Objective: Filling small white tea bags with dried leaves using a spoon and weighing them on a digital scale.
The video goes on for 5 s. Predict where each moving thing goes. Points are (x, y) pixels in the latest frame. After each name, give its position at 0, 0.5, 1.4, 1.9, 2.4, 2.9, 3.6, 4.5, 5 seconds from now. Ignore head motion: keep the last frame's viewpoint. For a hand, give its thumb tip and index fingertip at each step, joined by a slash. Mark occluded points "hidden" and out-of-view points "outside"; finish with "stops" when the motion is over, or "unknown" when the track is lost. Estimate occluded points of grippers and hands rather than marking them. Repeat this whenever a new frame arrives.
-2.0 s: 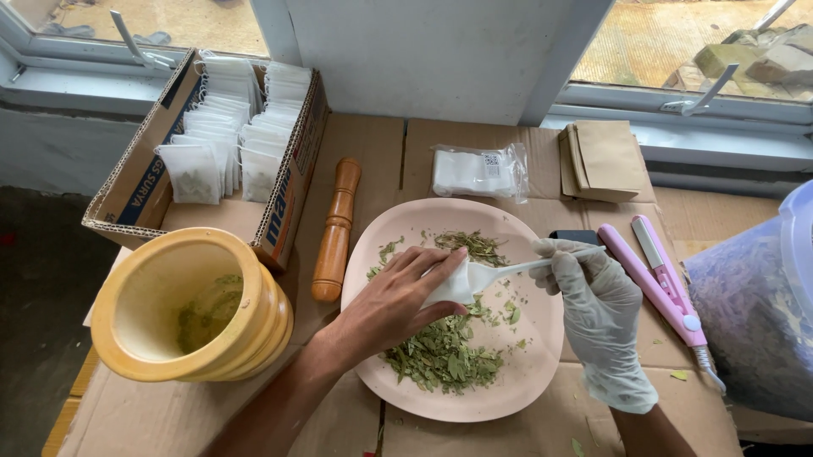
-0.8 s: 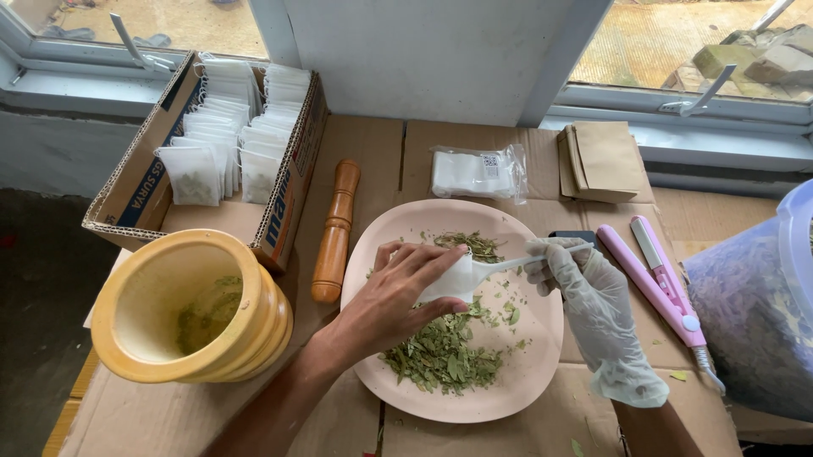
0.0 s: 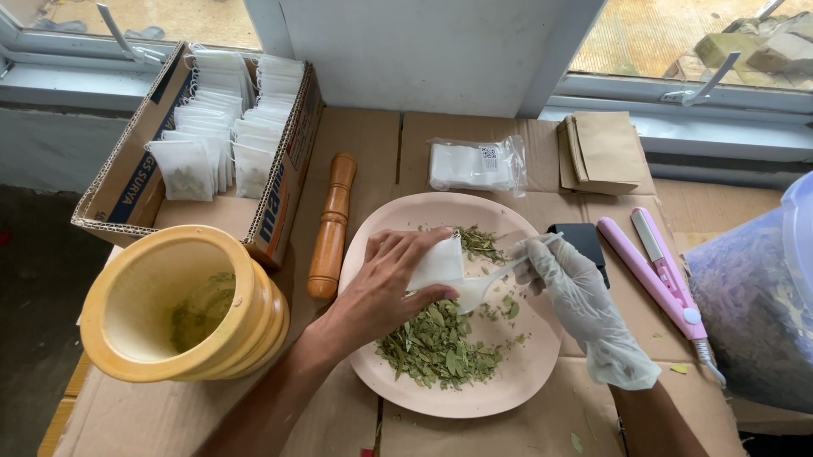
white plastic spoon: (500, 273) (501, 270) (526, 262) (537, 248) (497, 268) (506, 262) (505, 264) (529, 258) (548, 256)
small white tea bag: (438, 264) (437, 264) (437, 260) (443, 267) (451, 279) (457, 282) (454, 279) (450, 278) (448, 274)
left hand: (455, 298)/(450, 232) (453, 294)/(452, 231) (452, 289)/(448, 229) (458, 298)/(456, 238) (466, 309)/(467, 247) (446, 302)/(467, 253) (465, 309)/(467, 253) (457, 303)/(468, 274) (457, 301)/(464, 244)
right hand: (530, 245)/(516, 251) (534, 244)/(516, 254) (562, 234)/(543, 246) (587, 221)/(568, 229) (509, 258)/(504, 251) (550, 238)/(532, 242) (540, 249)/(525, 246) (576, 234)/(552, 239) (605, 229)/(578, 233)

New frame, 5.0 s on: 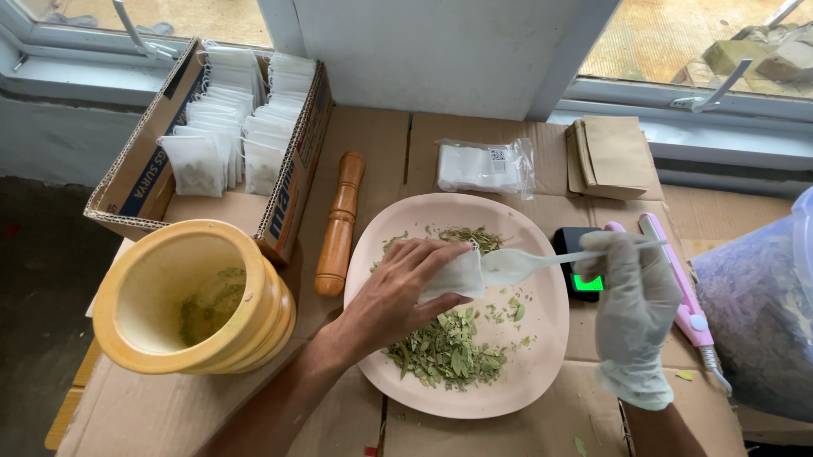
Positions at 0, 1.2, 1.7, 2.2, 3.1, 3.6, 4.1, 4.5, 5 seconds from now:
white plastic spoon: (556, 259) (485, 268) (488, 267) (509, 273) (537, 255) (532, 249) (504, 278) (557, 265) (551, 260)
small white tea bag: (456, 274) (433, 248) (436, 251) (436, 251) (438, 255) (447, 267) (454, 277) stops
left hand: (464, 301)/(473, 245) (445, 274)/(445, 220) (450, 279)/(446, 221) (452, 281)/(445, 220) (454, 284)/(449, 226) (461, 296)/(462, 236) (470, 306)/(469, 250) stops
right hand: (615, 233)/(588, 236) (513, 256)/(507, 259) (521, 250)/(508, 249) (547, 241)/(534, 257) (589, 226)/(566, 233) (577, 225)/(559, 229) (533, 295)/(537, 276) (624, 261)/(605, 248) (615, 252)/(591, 245)

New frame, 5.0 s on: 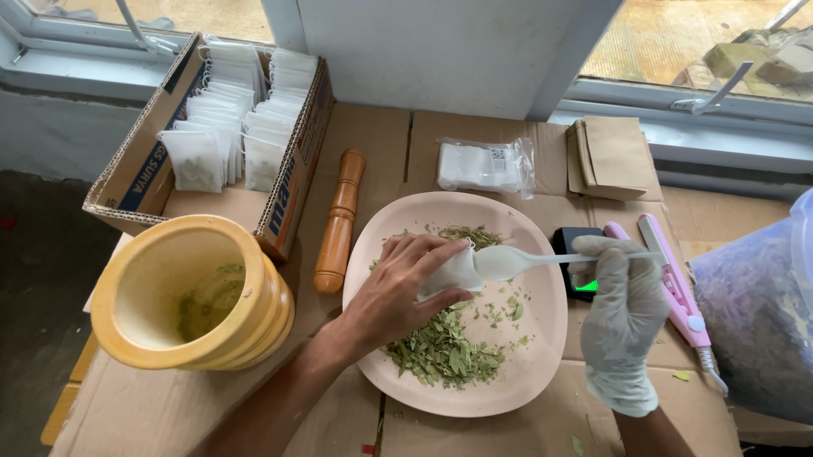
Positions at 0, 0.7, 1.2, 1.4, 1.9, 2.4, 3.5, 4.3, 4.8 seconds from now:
white plastic spoon: (551, 259) (504, 313) (513, 280) (536, 261) (523, 266) (543, 286) (516, 271) (505, 273) (541, 243)
small white tea bag: (452, 270) (450, 263) (448, 262) (448, 265) (453, 270) (447, 262) (438, 255) (440, 253) (443, 266)
left hand: (468, 300)/(467, 243) (461, 291)/(464, 236) (459, 290)/(460, 234) (460, 292)/(461, 236) (464, 302)/(468, 248) (460, 290)/(461, 237) (451, 278)/(450, 228) (450, 275)/(451, 226) (456, 286)/(458, 240)
right hand: (615, 251)/(591, 245) (524, 267)/(520, 287) (546, 245)/(527, 258) (594, 228)/(564, 236) (550, 256)/(541, 250) (582, 236)/(565, 251) (557, 234)/(537, 245) (543, 241)/(525, 256) (598, 228)/(573, 230)

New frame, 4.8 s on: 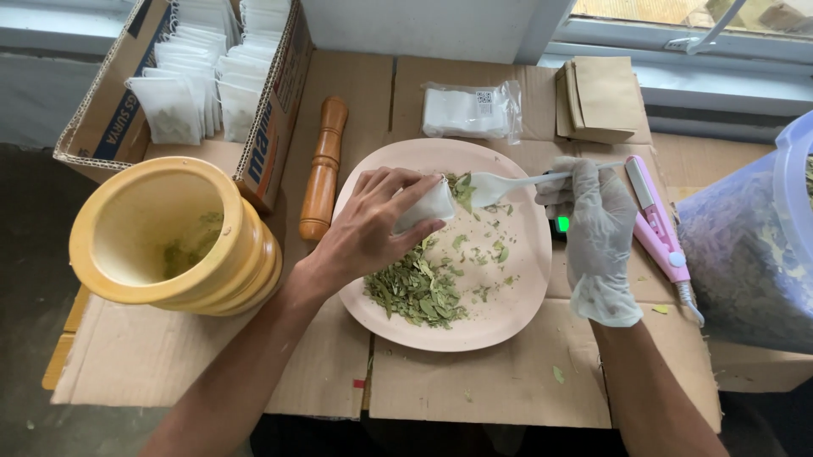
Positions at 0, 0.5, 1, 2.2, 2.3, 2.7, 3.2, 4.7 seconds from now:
white plastic spoon: (526, 182) (489, 200) (490, 195) (534, 207) (520, 243) (471, 244) (455, 253) (474, 228)
small white tea bag: (427, 206) (431, 204) (436, 204) (431, 199) (427, 195) (423, 194) (413, 182) (417, 189)
left hand: (440, 226)/(441, 179) (443, 228)/(445, 180) (449, 229)/(453, 179) (439, 223)/(441, 173) (436, 219)/(436, 169) (431, 216)/(432, 168) (420, 203)/(417, 156) (423, 211)/(423, 163)
right hand: (582, 163)/(558, 167) (511, 191)/(505, 184) (522, 187)/(510, 177) (587, 159)/(563, 173) (541, 191)/(534, 192) (497, 201)/(492, 223) (468, 227)/(460, 227) (501, 193)/(484, 208)

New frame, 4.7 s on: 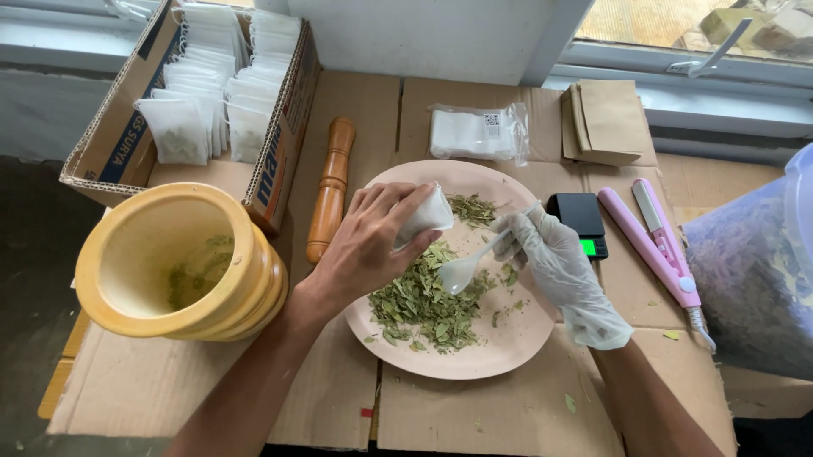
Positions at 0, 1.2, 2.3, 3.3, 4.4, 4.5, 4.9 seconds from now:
white plastic spoon: (483, 251) (507, 220) (484, 242) (531, 219) (556, 214) (548, 219) (513, 245)
small white tea bag: (427, 213) (439, 230) (434, 219) (434, 222) (439, 227) (439, 226) (431, 222)
left hand: (433, 236)/(433, 188) (452, 257)/(454, 209) (440, 242)/(442, 195) (442, 245)/(443, 197) (453, 253)/(447, 194) (450, 251)/(449, 195) (447, 243)/(442, 186)
right hand: (510, 217)/(493, 231) (549, 205)/(529, 206) (514, 214)/(497, 225) (583, 189)/(556, 196) (619, 189)/(586, 196) (601, 190)/(574, 196) (539, 230)/(535, 238)

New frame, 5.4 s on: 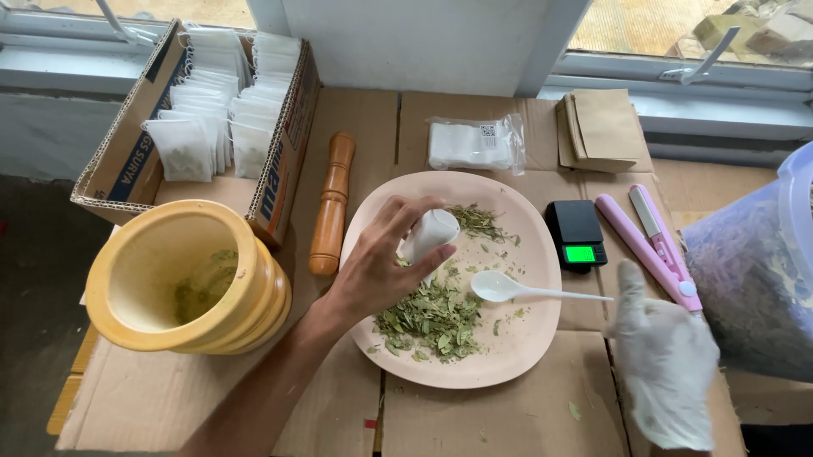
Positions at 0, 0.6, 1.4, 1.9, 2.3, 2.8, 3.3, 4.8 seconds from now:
small white tea bag: (432, 234) (450, 241) (461, 248) (468, 245) (462, 244) (461, 247) (464, 245) (453, 252)
left hand: (449, 256)/(445, 201) (434, 231)/(432, 197) (442, 240)/(439, 205) (444, 245)/(442, 200) (443, 246)/(436, 199) (446, 253)/(439, 203) (451, 257)/(443, 204) (451, 268)/(449, 205)
right hand: (620, 264)/(612, 325) (456, 252)/(455, 236) (440, 273)/(450, 248) (435, 280)/(447, 257) (443, 261)/(452, 244) (469, 246)/(473, 230) (470, 245)/(475, 233) (463, 249)/(472, 230)

